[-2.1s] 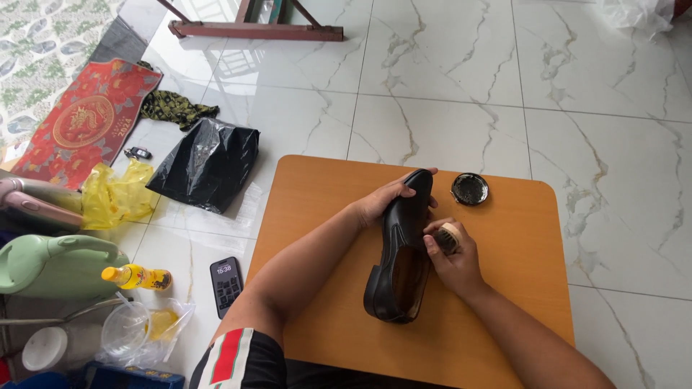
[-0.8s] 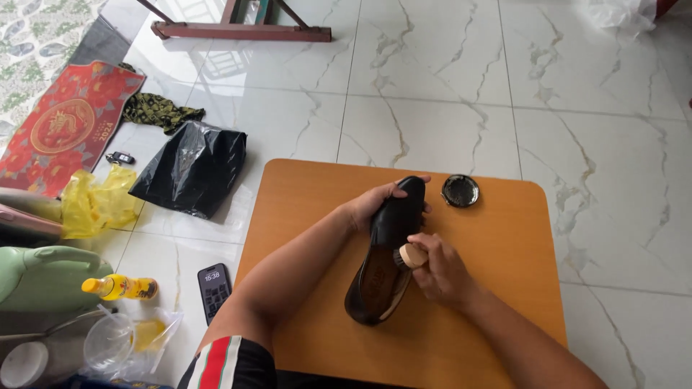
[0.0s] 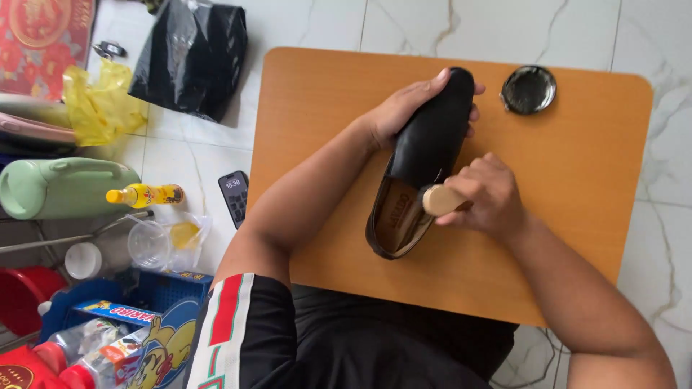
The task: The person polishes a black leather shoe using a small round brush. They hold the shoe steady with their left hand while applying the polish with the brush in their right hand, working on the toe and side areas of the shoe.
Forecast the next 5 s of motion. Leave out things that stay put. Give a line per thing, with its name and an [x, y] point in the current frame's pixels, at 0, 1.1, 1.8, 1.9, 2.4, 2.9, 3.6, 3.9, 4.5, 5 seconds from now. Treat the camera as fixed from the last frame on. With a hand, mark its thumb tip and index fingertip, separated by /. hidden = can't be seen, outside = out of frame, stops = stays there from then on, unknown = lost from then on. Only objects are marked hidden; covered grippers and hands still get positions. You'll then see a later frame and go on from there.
black leather shoe: [421, 162] [409, 187] [412, 175] [414, 176] [412, 165] [417, 165] [420, 166] [418, 169] [412, 168] [414, 181]
small round wooden brush: [442, 199] [421, 176] [486, 111] [487, 111] [482, 103] [482, 103] [470, 111] [475, 109] [464, 115] [471, 116]
left hand: [446, 71]/[483, 90] [486, 84]/[483, 118] [463, 78]/[470, 101] [464, 78]/[472, 101] [467, 68]/[484, 82] [461, 66]/[484, 67] [471, 72]/[477, 79] [467, 64]/[479, 79] [471, 66]/[466, 95] [476, 94]/[463, 112]
right hand: [437, 222]/[449, 183] [420, 190]/[424, 162] [472, 129]/[497, 112] [474, 129]/[497, 114] [476, 122]/[486, 111] [478, 121]/[486, 115] [473, 128]/[476, 129] [473, 128]/[483, 131] [464, 137]/[475, 140] [470, 133]/[472, 136]

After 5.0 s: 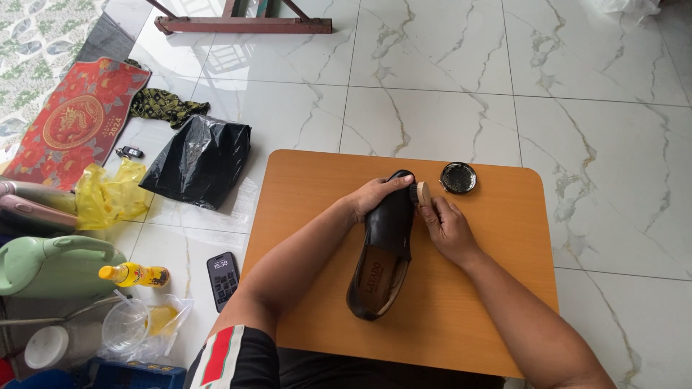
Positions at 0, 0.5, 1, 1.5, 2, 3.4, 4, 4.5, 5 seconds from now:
small round wooden brush: [422, 196] [429, 184] [414, 208] [408, 230] [399, 239] [401, 245] [399, 242] [419, 204] [413, 217]
left hand: [421, 177]/[416, 194] [425, 171]/[425, 202] [412, 170]/[412, 195] [425, 179]/[421, 200] [427, 175]/[423, 197] [419, 165]/[425, 191] [418, 163]/[420, 176] [414, 166]/[411, 179] [418, 175]/[414, 178]
right hand: [422, 206]/[425, 210] [437, 192]/[432, 170] [417, 219]/[416, 204] [416, 241]/[411, 220] [402, 254]/[397, 232] [413, 255]/[399, 235] [409, 250]/[406, 251] [424, 219]/[417, 200] [426, 230]/[422, 224]

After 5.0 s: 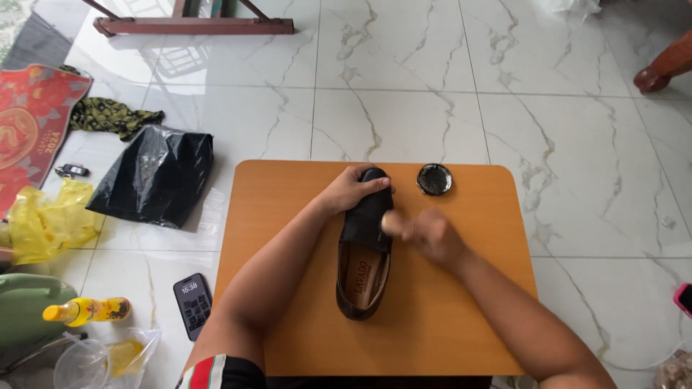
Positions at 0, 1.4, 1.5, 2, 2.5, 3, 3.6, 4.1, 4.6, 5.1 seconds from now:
small round wooden brush: [393, 224] [393, 210] [380, 247] [392, 217] [380, 241] [389, 219] [379, 252] [394, 210] [382, 229] [388, 216]
right hand: [406, 236]/[401, 230] [403, 224]/[399, 217] [392, 259]/[379, 242] [407, 228]/[403, 223] [394, 251]/[381, 235] [404, 230]/[400, 226] [390, 261]/[375, 245] [405, 217]/[393, 205] [397, 243]/[386, 222] [399, 228]/[388, 205]

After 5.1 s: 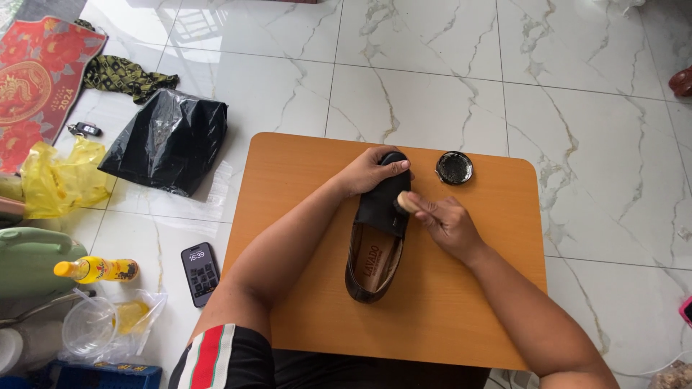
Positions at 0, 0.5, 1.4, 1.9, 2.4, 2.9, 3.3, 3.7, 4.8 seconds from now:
small round wooden brush: [407, 202] [397, 217] [406, 206] [406, 206] [406, 207] [406, 207] [406, 207] [406, 206] [410, 203]
right hand: [416, 215]/[408, 191] [406, 232]/[397, 209] [416, 219]/[407, 195] [415, 220]/[405, 197] [414, 220]/[405, 197] [415, 220]/[405, 198] [415, 220]/[406, 197] [415, 218]/[406, 196] [410, 217]/[407, 189]

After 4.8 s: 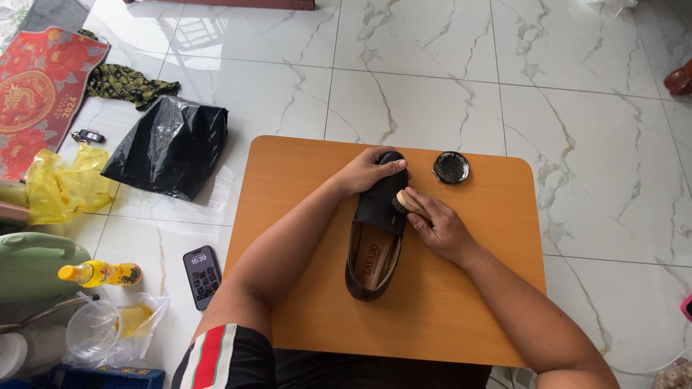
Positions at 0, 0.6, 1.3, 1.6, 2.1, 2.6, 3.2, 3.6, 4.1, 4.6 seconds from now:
small round wooden brush: [408, 202] [409, 204] [408, 202] [407, 203] [408, 203] [408, 202] [411, 202] [411, 233] [413, 241] [407, 208]
right hand: [408, 216]/[404, 189] [409, 217]/[406, 190] [411, 215]/[406, 190] [416, 213]/[406, 191] [414, 215]/[406, 190] [415, 213]/[406, 190] [422, 204]/[418, 206] [420, 239]/[420, 233] [414, 248]/[421, 234] [408, 216]/[419, 215]

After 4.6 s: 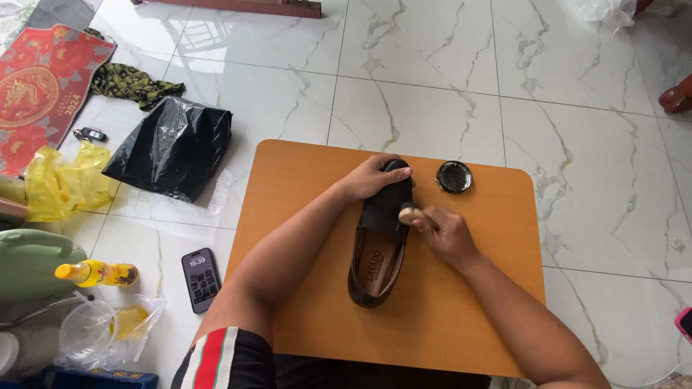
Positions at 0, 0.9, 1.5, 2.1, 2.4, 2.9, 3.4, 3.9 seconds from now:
small round wooden brush: [410, 215] [409, 216] [411, 217] [411, 228] [407, 228] [407, 230] [406, 230] [409, 217]
right hand: [411, 222]/[422, 222] [412, 223]/[421, 225] [407, 228]/[415, 219] [403, 244]/[399, 234] [406, 240]/[394, 225] [407, 243]/[396, 225] [409, 243]/[398, 223] [421, 211]/[425, 223]

